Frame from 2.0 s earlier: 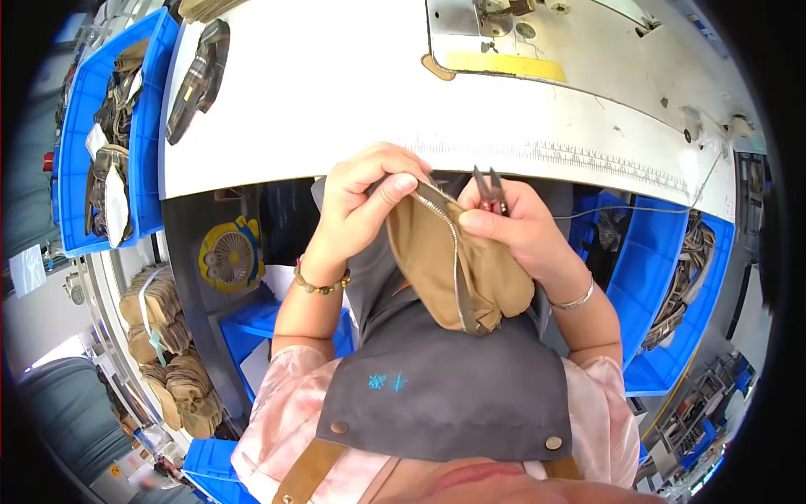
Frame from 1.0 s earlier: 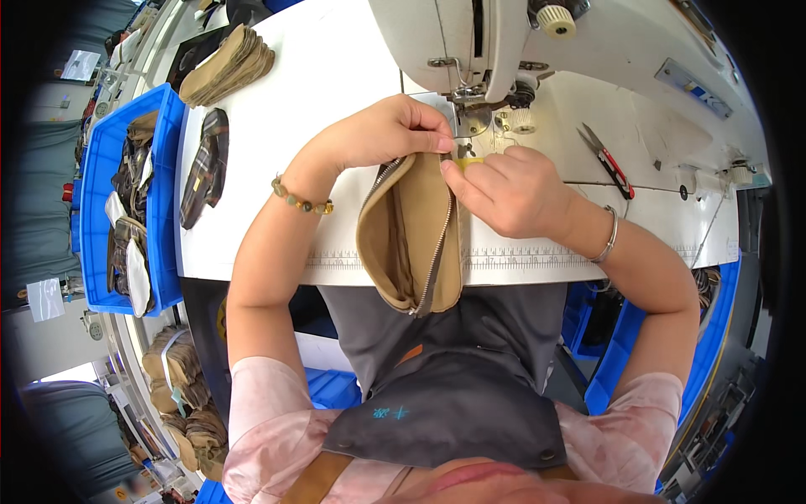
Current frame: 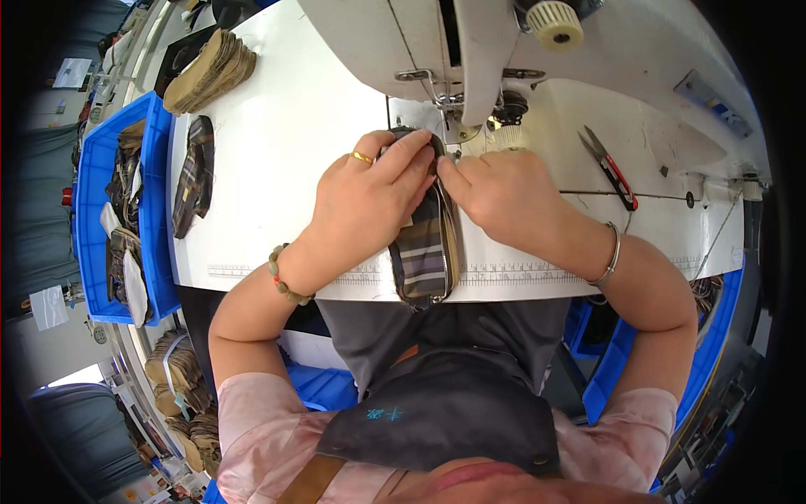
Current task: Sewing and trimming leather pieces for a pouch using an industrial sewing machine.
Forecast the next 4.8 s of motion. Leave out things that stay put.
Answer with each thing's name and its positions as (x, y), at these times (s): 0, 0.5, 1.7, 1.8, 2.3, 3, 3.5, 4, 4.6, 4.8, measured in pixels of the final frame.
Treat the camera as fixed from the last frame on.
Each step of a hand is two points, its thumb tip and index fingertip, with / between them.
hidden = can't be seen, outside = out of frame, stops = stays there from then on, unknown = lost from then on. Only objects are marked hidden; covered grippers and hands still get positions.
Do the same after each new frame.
tan and plaid zippered pouch: (422, 220) (425, 196) (437, 239) (437, 249) (430, 297) (448, 296) (431, 272) (392, 253) (372, 198) (370, 192)
left hand: (420, 178)/(428, 155) (429, 150)/(428, 126) (411, 217)/(429, 201) (417, 225)/(428, 214) (418, 257)/(404, 256) (420, 266)/(394, 269) (434, 260)/(395, 221) (370, 206)/(399, 164) (408, 193)/(433, 177) (403, 198)/(423, 184)
right hand: (465, 189)/(448, 165) (467, 160)/(461, 146) (462, 208)/(470, 195) (460, 228)/(469, 218) (449, 261)/(467, 258) (468, 283)/(491, 280) (459, 237)/(492, 241) (474, 199)/(476, 182) (472, 207)/(472, 196) (477, 213)/(468, 194)

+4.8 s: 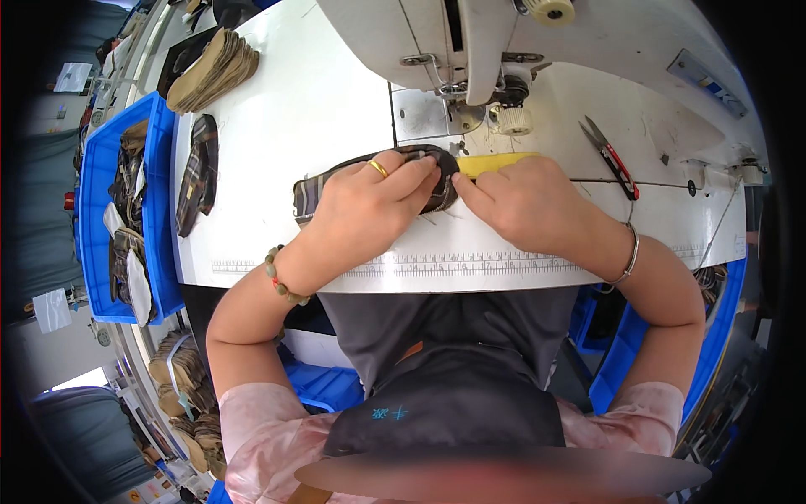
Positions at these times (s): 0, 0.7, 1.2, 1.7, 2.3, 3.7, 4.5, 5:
tan and plaid zippered pouch: (375, 184) (375, 151) (376, 136) (376, 135) (377, 132) (383, 137) (378, 138) (378, 132)
left hand: (408, 190)/(428, 175) (412, 156)/(436, 129) (416, 134)/(440, 115) (414, 133)/(438, 116) (412, 140)/(430, 137) (426, 122)/(430, 115) (416, 120)/(431, 120) (408, 151)/(416, 143)
right hand: (482, 204)/(473, 185) (482, 164)/(467, 141) (483, 155)/(470, 134) (486, 156)/(471, 135) (477, 160)/(468, 137) (441, 267)/(450, 258) (467, 252)/(470, 243) (492, 167)/(508, 169)

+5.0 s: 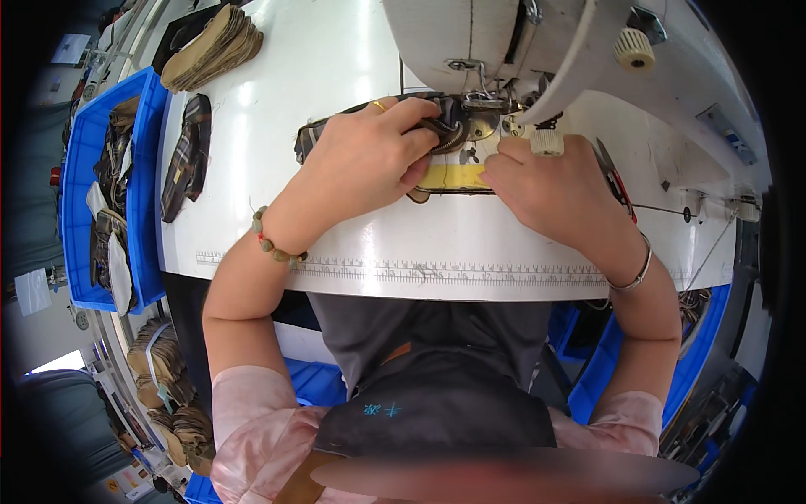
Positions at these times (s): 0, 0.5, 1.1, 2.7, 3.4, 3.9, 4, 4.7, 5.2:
tan and plaid zippered pouch: (384, 129) (393, 133) (393, 129) (386, 133) (389, 139) (385, 142) (386, 142) (390, 155) (396, 163)
left hand: (414, 151)/(423, 144) (418, 143)/(419, 132) (422, 139)/(423, 133) (413, 154)/(426, 145) (401, 128)/(418, 124) (426, 155)/(443, 142) (429, 149)/(447, 138) (423, 148)/(447, 138) (428, 136)/(447, 122)
right hand: (498, 177)/(514, 181) (474, 147)/(480, 149) (498, 139)/(503, 134) (493, 174)/(478, 159) (481, 186)/(457, 155) (483, 183)/(472, 164) (483, 183)/(473, 165) (484, 178)/(483, 172) (484, 174)/(483, 169)

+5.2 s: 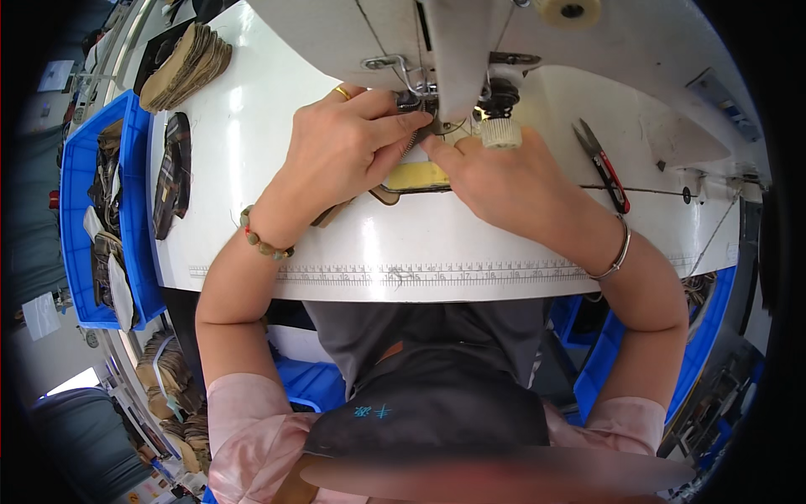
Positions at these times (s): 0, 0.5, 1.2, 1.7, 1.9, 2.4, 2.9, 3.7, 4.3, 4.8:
tan and plaid zippered pouch: (365, 164) (365, 185) (377, 186) (377, 185) (376, 186) (385, 192) (394, 190) (398, 187) (405, 180) (398, 172)
left hand: (396, 132)/(415, 116) (403, 136)/(420, 119) (412, 137)/(419, 112) (381, 134)/(406, 112) (384, 138)/(415, 115) (402, 148)/(425, 125) (406, 144)/(423, 114) (402, 166)/(421, 143) (410, 162)/(430, 138) (404, 185)/(421, 174)
right hand: (459, 167)/(458, 162) (458, 166)/(457, 162) (461, 171)/(465, 170) (460, 163)/(447, 145) (457, 164)/(440, 145) (460, 168)/(449, 153) (462, 158)/(453, 148) (438, 206)/(443, 193) (446, 195)/(454, 187) (453, 239)/(445, 213)

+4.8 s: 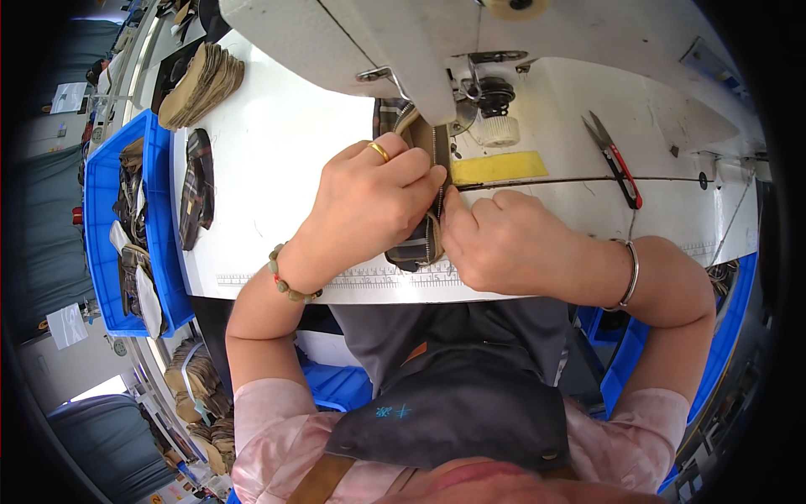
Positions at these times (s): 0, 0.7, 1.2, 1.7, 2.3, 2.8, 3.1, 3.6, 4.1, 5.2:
tan and plaid zippered pouch: (413, 176) (417, 174) (416, 156) (418, 155) (416, 143) (413, 142) (401, 136) stops
left hand: (420, 189)/(436, 177) (430, 190)/(447, 176) (428, 155)/(435, 144) (425, 154)/(439, 142) (428, 143)/(436, 135) (439, 166)/(439, 141) (409, 172)/(413, 144) (398, 169)/(411, 138) (424, 177)/(436, 169) (421, 182)/(436, 169)
right hand: (472, 240)/(462, 215) (475, 243)/(467, 213) (479, 208)/(482, 193) (477, 210)/(479, 197) (474, 197)/(478, 188) (471, 184)/(474, 179) (474, 186)/(473, 178) (470, 190)/(455, 169) (474, 212)/(471, 197) (480, 210)/(463, 177)

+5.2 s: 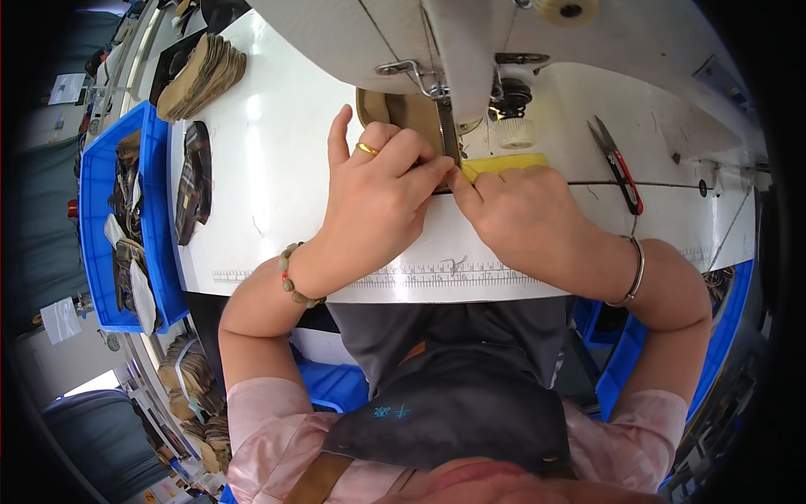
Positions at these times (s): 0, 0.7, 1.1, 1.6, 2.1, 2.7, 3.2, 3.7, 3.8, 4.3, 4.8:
tan and plaid zippered pouch: (408, 132) (400, 131) (406, 129) (404, 125) (407, 125) (402, 124) (417, 129) (417, 127) (417, 126) (417, 113) (417, 122)
left hand: (426, 180)/(441, 168) (413, 162)/(417, 148) (418, 165)/(428, 150) (417, 164)/(427, 150) (420, 165)/(431, 154) (415, 162)/(425, 150) (433, 182)/(447, 170) (430, 184)/(446, 171) (429, 179)/(445, 167) (425, 145)/(445, 128) (406, 150)/(438, 133)
right hand: (484, 210)/(467, 176) (472, 159)/(488, 157) (456, 156)/(466, 155) (481, 145)/(490, 146) (476, 143)/(477, 135) (526, 179)/(508, 141) (482, 215)/(456, 179) (478, 213)/(462, 181) (478, 209)/(464, 178) (484, 170)/(464, 144) (480, 177)/(454, 147)

